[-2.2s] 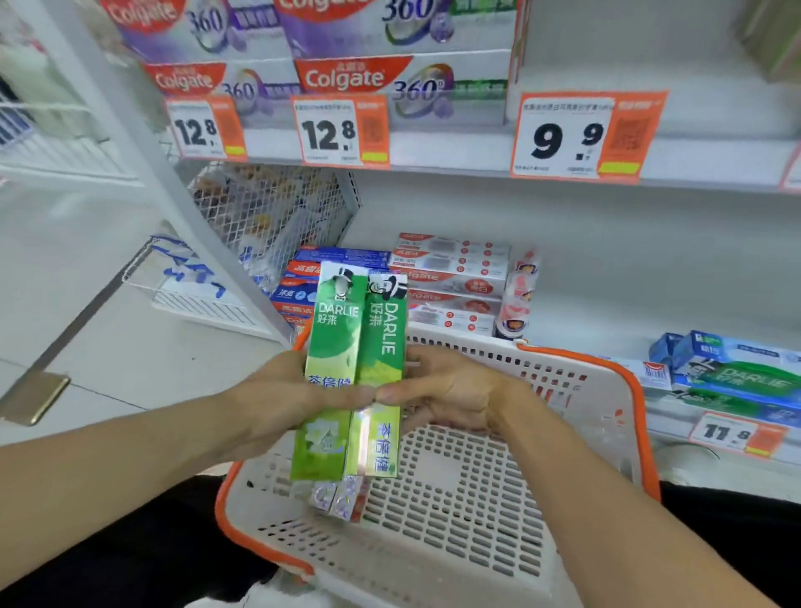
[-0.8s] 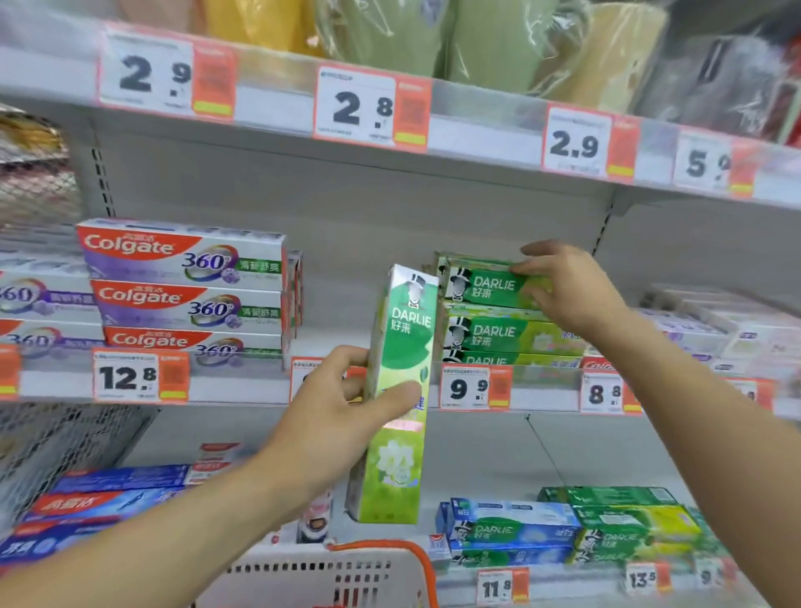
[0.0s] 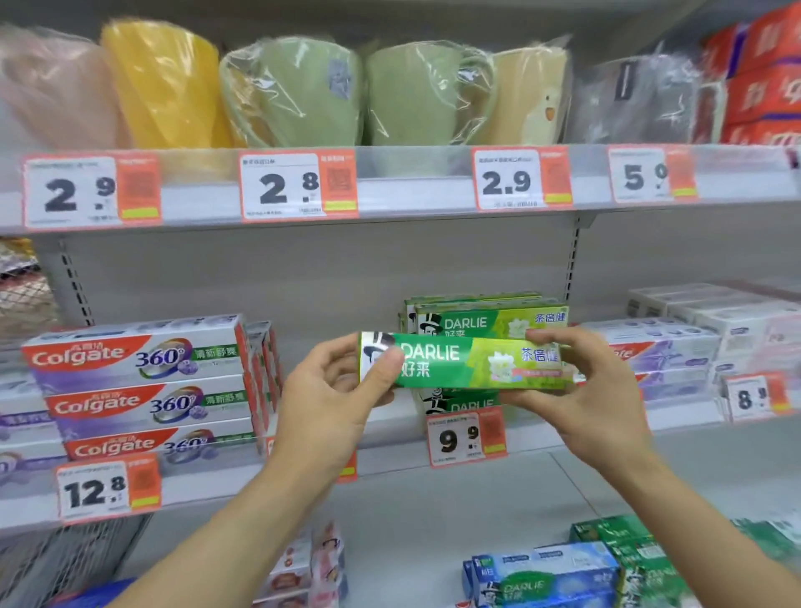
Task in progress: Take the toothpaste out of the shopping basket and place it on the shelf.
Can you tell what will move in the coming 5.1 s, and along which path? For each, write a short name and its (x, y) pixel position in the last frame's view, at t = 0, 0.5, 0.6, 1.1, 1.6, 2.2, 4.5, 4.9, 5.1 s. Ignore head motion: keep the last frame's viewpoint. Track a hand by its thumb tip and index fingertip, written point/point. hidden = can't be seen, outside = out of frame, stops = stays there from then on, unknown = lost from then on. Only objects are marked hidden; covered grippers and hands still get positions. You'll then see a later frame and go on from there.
green Darlie toothpaste box: (463, 361) (504, 310) (503, 317) (493, 335) (493, 336) (494, 337) hidden hidden hidden
left hand: (401, 363)/(377, 339) (442, 320)/(418, 291) (447, 324)/(428, 298) (465, 360)/(442, 306) (463, 345)/(430, 293) (457, 361)/(444, 314) outside unknown
right hand: (498, 400)/(524, 340) (560, 322)/(580, 263) (554, 328)/(576, 269) (532, 375)/(518, 290) (522, 367)/(517, 290) (519, 363)/(523, 290) outside outside outside

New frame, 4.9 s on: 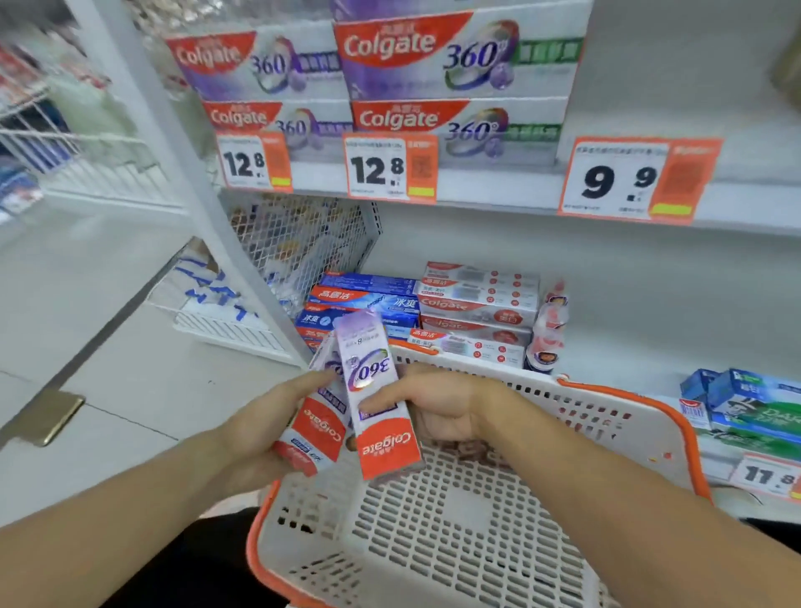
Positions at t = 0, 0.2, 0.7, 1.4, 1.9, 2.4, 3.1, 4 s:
purple Colgate 360 toothpaste box: (377, 395) (346, 335) (349, 242) (325, 203) outside outside outside outside
purple Colgate 360 toothpaste box: (357, 458) (340, 411) (272, 226) (255, 202) (217, 175) (207, 154) (185, 146) (193, 110)
right hand: (363, 414)/(344, 400) (331, 319)/(305, 328) (312, 243)/(347, 232) (342, 210)/(343, 204) outside outside outside (129, 29)/outside

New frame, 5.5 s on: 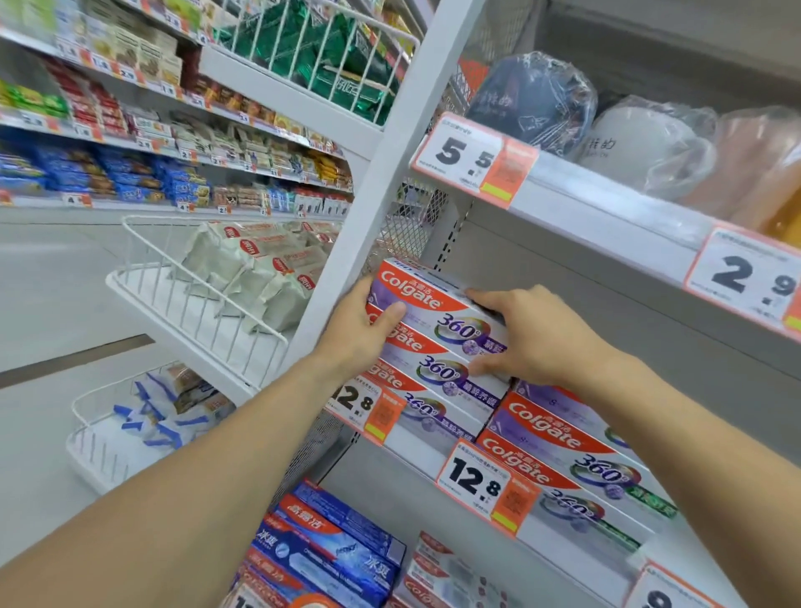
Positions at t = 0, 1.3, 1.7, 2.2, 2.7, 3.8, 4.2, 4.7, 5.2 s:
purple Colgate 360 toothpaste box: (438, 316) (442, 316) (427, 297) (429, 308) stops
left hand: (404, 304)/(396, 287) (427, 316)/(391, 238) (525, 359)/(516, 292) (512, 382)/(529, 316) (514, 375)/(529, 315) outside outside outside outside
right hand: (460, 367)/(461, 285) (456, 362)/(466, 293) (551, 429)/(559, 323) (561, 414)/(564, 341) (558, 413)/(562, 337) outside outside outside outside

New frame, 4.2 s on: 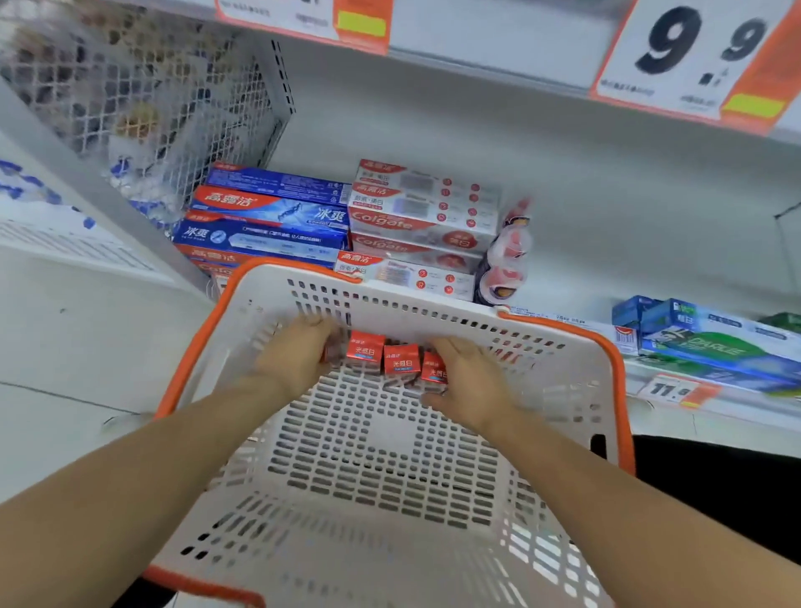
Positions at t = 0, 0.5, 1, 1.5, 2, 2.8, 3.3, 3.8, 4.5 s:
red Optic White toothpaste box: (333, 347) (280, 380) (411, 339) (442, 266) (447, 308) (744, 96) hidden outside outside
red Optic White toothpaste box: (400, 366) (392, 371) (545, 286) (576, 217) (550, 109) (707, 20) hidden hidden hidden
left hand: (329, 364)/(338, 336) (289, 390)/(289, 328) (450, 288)/(443, 173) (506, 256)/(457, 36) (546, 298)/(502, 37) (779, 169)/outside unknown
right hand: (420, 397)/(422, 337) (389, 386)/(387, 353) (549, 163)/(546, 67) (639, 93)/(629, 45) (557, 173)/(532, 66) unknown

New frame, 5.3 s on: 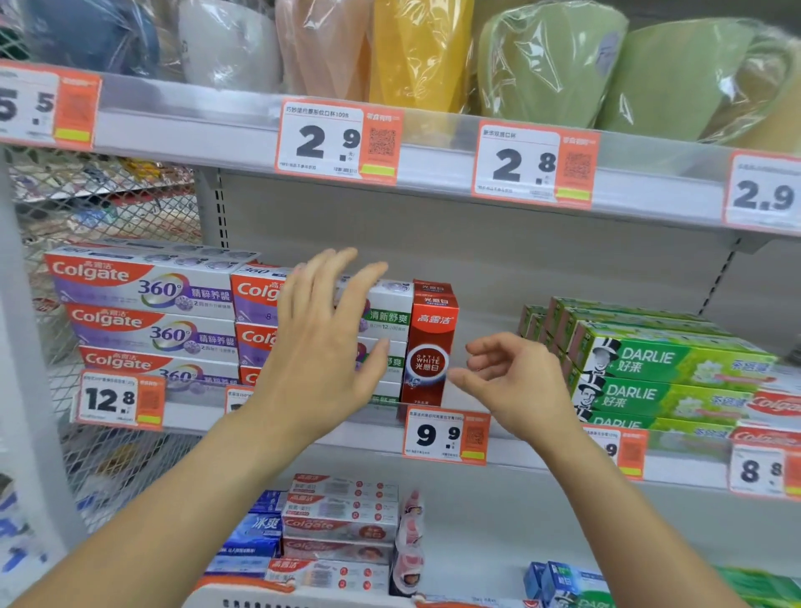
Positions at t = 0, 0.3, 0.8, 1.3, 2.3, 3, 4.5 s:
red Optic White toothpaste box: outside outside outside outside outside (498, 552) (493, 354)
red Optic White toothpaste box: outside outside outside outside outside (539, 559) (528, 359)
left hand: (385, 338)/(378, 271) (389, 472)/(384, 455) outside outside (461, 571)/(430, 493) (518, 544)/(473, 429) (466, 354)/(440, 295)
right hand: (446, 372)/(466, 353) (399, 533)/(404, 528) outside outside (449, 517)/(449, 512) (493, 508)/(478, 476) (482, 321)/(485, 304)

